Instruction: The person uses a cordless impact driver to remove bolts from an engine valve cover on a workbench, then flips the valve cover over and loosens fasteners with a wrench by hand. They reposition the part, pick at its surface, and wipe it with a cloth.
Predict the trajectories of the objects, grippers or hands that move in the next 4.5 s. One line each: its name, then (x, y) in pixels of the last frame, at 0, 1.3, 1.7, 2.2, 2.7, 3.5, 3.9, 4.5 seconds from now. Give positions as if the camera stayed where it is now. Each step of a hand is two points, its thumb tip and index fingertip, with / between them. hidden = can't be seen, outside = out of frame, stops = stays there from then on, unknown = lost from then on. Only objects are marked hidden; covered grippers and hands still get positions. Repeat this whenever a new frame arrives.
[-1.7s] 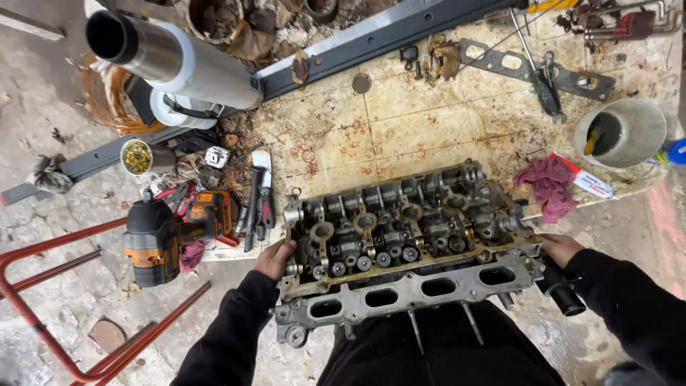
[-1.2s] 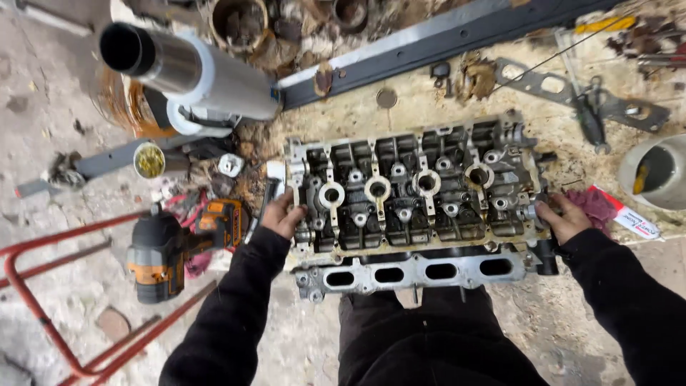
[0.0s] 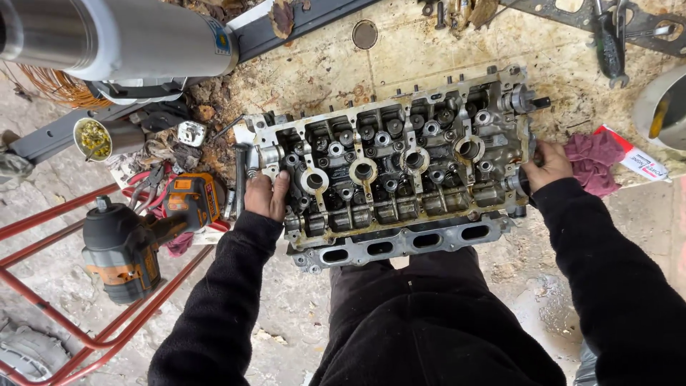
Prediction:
metal engine cylinder head: (391, 172) (376, 173) stops
maroon cloth rag: (593, 161) (677, 211) outside outside outside (378, 259) (408, 266) (313, 277)
left hand: (283, 177)/(270, 196) (286, 243)/(272, 228) (451, 348)/(475, 326) outside/(356, 370) (352, 288)/(365, 273) (355, 229)/(364, 214) (380, 229)/(389, 212) (304, 241)/(316, 223)
right hand: (519, 161)/(535, 140) (602, 176)/(614, 159) (464, 340)/(438, 315) (393, 351)/(378, 324) (432, 348)/(429, 326) (483, 338)/(478, 320) (486, 345)/(482, 324) (480, 351)/(480, 329)

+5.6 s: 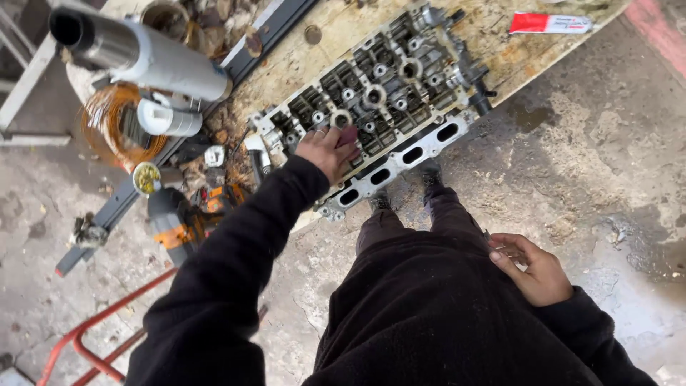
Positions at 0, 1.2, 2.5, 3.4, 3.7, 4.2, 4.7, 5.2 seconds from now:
maroon cloth rag: (346, 136) (436, 78) (454, 87) (451, 64) (445, 60) (428, 76) (425, 61) (410, 31)
left hand: (351, 151)/(352, 132) (427, 103)/(443, 87) (444, 102)/(462, 90) (447, 79)/(453, 64) (446, 78)/(442, 69) (419, 97)/(418, 91) (410, 81)/(430, 64) (398, 69)/(415, 38)
right hand: (495, 253)/(493, 236) (551, 242)/(546, 227) (560, 249)/(557, 235) (558, 244)/(554, 230) (559, 244)/(554, 230) (555, 241)/(551, 229) (545, 234)/(544, 220) (545, 236)/(543, 223)

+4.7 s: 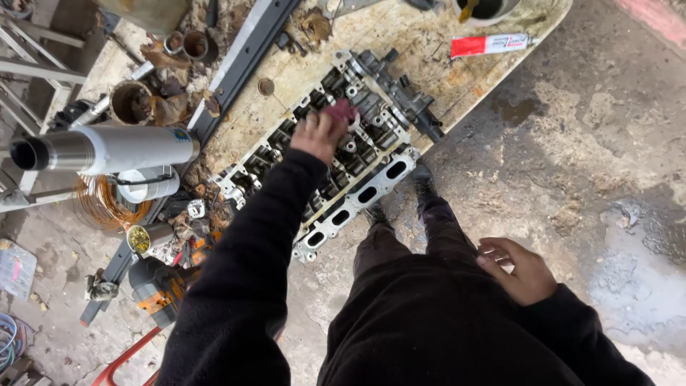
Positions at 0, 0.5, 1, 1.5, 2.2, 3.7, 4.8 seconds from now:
maroon cloth rag: (340, 113) (322, 88) (329, 101) (335, 94) (335, 143) (335, 163) (286, 175)
left hand: (330, 132)/(345, 114) (320, 122)/(328, 93) (341, 124)/(340, 103) (336, 124)/(343, 100) (328, 168)/(342, 151) (340, 185)/(348, 166) (303, 197)/(307, 174)
right hand: (482, 260)/(484, 242) (484, 260)/(486, 245) (478, 259)/(480, 243) (477, 258)/(480, 241) (474, 258)/(477, 241) (463, 262)/(465, 245) (447, 269)/(450, 250)

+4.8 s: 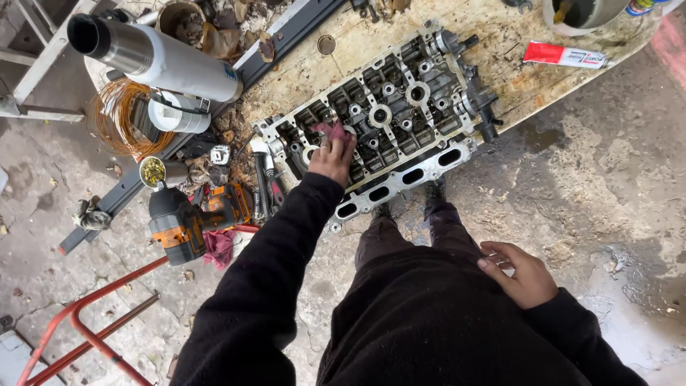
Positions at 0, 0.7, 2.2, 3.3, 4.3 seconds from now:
maroon cloth rag: (330, 132) (338, 117) (412, 38) hidden (277, 292)
left hand: (342, 160)/(352, 137) (333, 132)/(343, 118) (409, 53)/(408, 32) (319, 107)/(314, 93) (277, 298)/(267, 289)
right hand: (483, 262)/(485, 245) (490, 264)/(491, 246) (511, 264)/(512, 248) (509, 258)/(509, 244) (454, 254)/(448, 253)

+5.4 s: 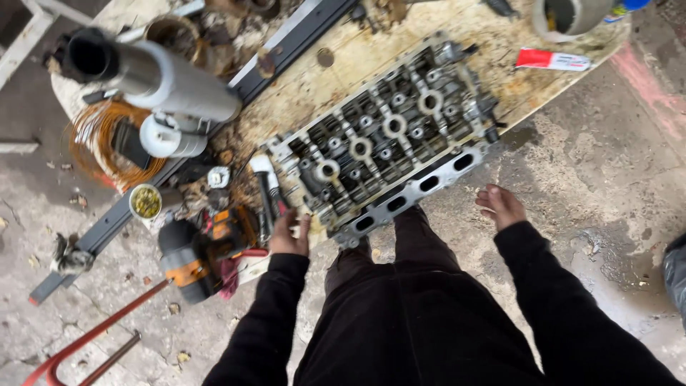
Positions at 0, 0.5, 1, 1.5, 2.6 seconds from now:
metal engine cylinder head: (381, 142) (378, 147) (375, 152) (383, 139) (440, 142)
left hand: (308, 216)/(293, 210) (314, 185)/(298, 184) (308, 180)/(294, 203) (309, 166)/(300, 193) (407, 232)/(415, 252)
right hand: (492, 185)/(486, 187) (483, 158)/(470, 158) (469, 157)/(464, 162) (483, 127)/(475, 131) (483, 49)/(484, 56)

